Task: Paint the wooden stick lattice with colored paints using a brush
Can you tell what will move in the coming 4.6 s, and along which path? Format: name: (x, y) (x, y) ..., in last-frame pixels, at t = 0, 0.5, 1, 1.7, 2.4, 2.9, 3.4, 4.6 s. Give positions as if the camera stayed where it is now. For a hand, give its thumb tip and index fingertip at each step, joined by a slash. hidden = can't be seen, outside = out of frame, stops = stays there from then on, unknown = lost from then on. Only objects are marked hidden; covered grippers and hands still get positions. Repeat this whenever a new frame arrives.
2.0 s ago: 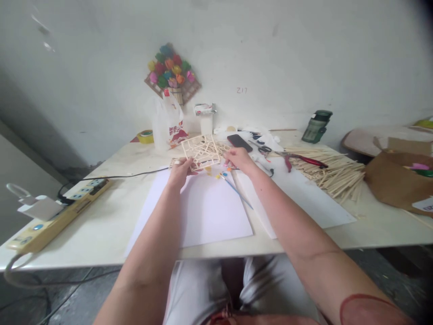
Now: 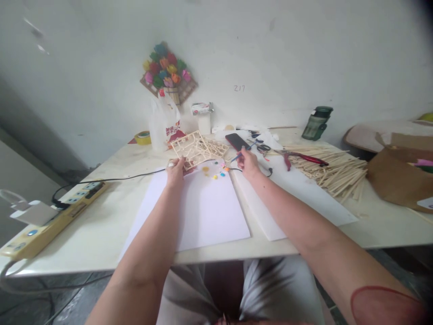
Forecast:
wooden stick lattice: (191, 150) (196, 153) (199, 156) (191, 151) (204, 152) (206, 153) (199, 151) (199, 152)
thin blue paintbrush: (243, 153) (243, 154) (245, 154) (241, 156) (227, 158) (227, 159) (243, 148) (245, 150)
left hand: (186, 155)/(186, 160) (189, 157)/(189, 162) (193, 158)/(192, 162) (185, 155)/(187, 158) (196, 157)/(197, 159) (198, 160)/(197, 167) (194, 158)/(192, 164) (194, 158)/(193, 164)
right hand: (241, 141)/(238, 154) (244, 142)/(243, 151) (246, 143)/(245, 152) (237, 146)/(237, 155) (222, 157)/(221, 160) (223, 156)/(222, 160) (238, 142)/(236, 150) (241, 143)/(242, 152)

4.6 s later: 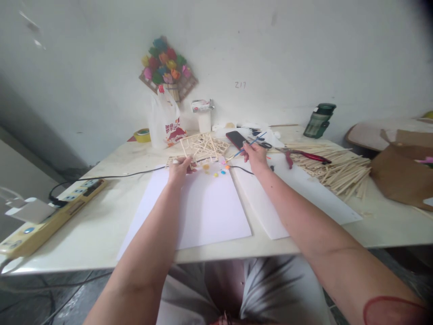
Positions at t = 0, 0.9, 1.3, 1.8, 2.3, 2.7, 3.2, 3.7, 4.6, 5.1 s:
wooden stick lattice: (200, 149) (191, 146) stops
thin blue paintbrush: (246, 147) (229, 159) (227, 160) (225, 162) (225, 162) (225, 161) (224, 160) stops
right hand: (242, 140)/(244, 149) (220, 160)/(219, 162) (218, 164)/(214, 165) (217, 166)/(212, 166) (217, 166)/(212, 166) (218, 165)/(212, 166) (218, 161)/(215, 163) (216, 159)/(216, 164) (220, 161)/(217, 164) (220, 158)/(220, 160)

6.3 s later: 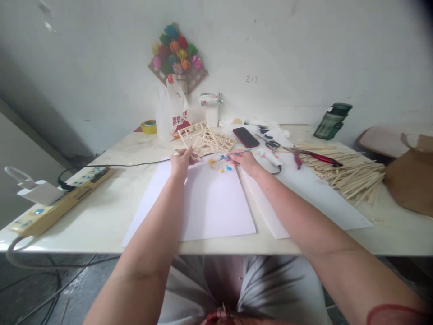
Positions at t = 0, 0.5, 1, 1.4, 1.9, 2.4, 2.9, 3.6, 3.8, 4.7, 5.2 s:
right hand: (227, 156)/(227, 157) (232, 155)/(231, 155) (229, 158)/(227, 157) (229, 153)/(230, 159) (229, 157)/(227, 158) (233, 156)/(232, 157) (230, 157)/(228, 158) (229, 151)/(230, 157) (231, 148)/(230, 155) stops

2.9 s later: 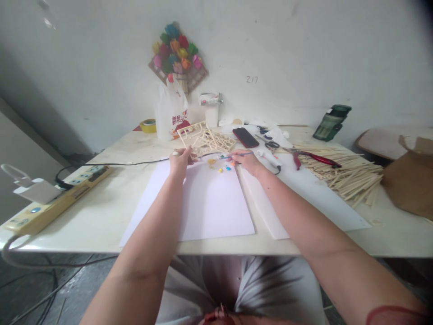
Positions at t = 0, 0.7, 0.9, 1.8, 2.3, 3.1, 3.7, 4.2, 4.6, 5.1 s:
thin blue paintbrush: (234, 154) (235, 154) (236, 153) (234, 154) (234, 154) (234, 154) (234, 154) (243, 147) (236, 153) (234, 153)
right hand: (229, 157)/(228, 158) (229, 151)/(230, 157) (231, 149)/(230, 155) (229, 147)/(231, 156) (229, 147)/(231, 156) (228, 152)/(232, 158) (229, 154)/(231, 157) (239, 144)/(237, 148) (228, 150)/(229, 153) (229, 152)/(228, 156)

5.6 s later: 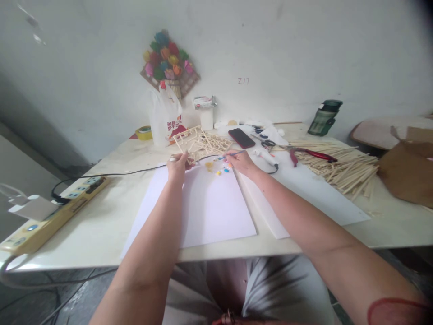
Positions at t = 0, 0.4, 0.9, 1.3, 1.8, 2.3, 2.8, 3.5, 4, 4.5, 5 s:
thin blue paintbrush: (230, 155) (232, 155) (234, 150) (237, 148) (234, 152) (249, 141) (250, 145) (246, 147) (251, 144) (252, 143) (255, 148)
right hand: (226, 157)/(222, 159) (227, 156)/(222, 157) (226, 147)/(230, 157) (233, 140)/(231, 149) (225, 147)/(227, 154) (243, 135)/(242, 144) (243, 140)/(244, 147) (240, 148)/(239, 151) (244, 144)/(243, 150) (245, 145)/(244, 149) (251, 141)/(251, 146)

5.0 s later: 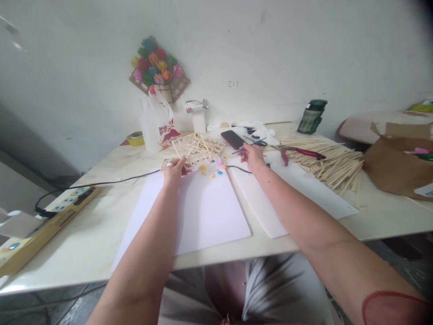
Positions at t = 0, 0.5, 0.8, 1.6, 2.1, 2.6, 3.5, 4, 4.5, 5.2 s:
wooden stick lattice: (190, 150) (191, 150) (190, 149) (193, 150) (201, 154) stops
thin blue paintbrush: (246, 149) (241, 148) (240, 150) (247, 148) (232, 148) stops
right hand: (242, 142)/(242, 147) (235, 146)/(236, 152) (233, 147)/(235, 153) (245, 144)/(243, 146) (227, 141)/(227, 147) (224, 143)/(227, 151) stops

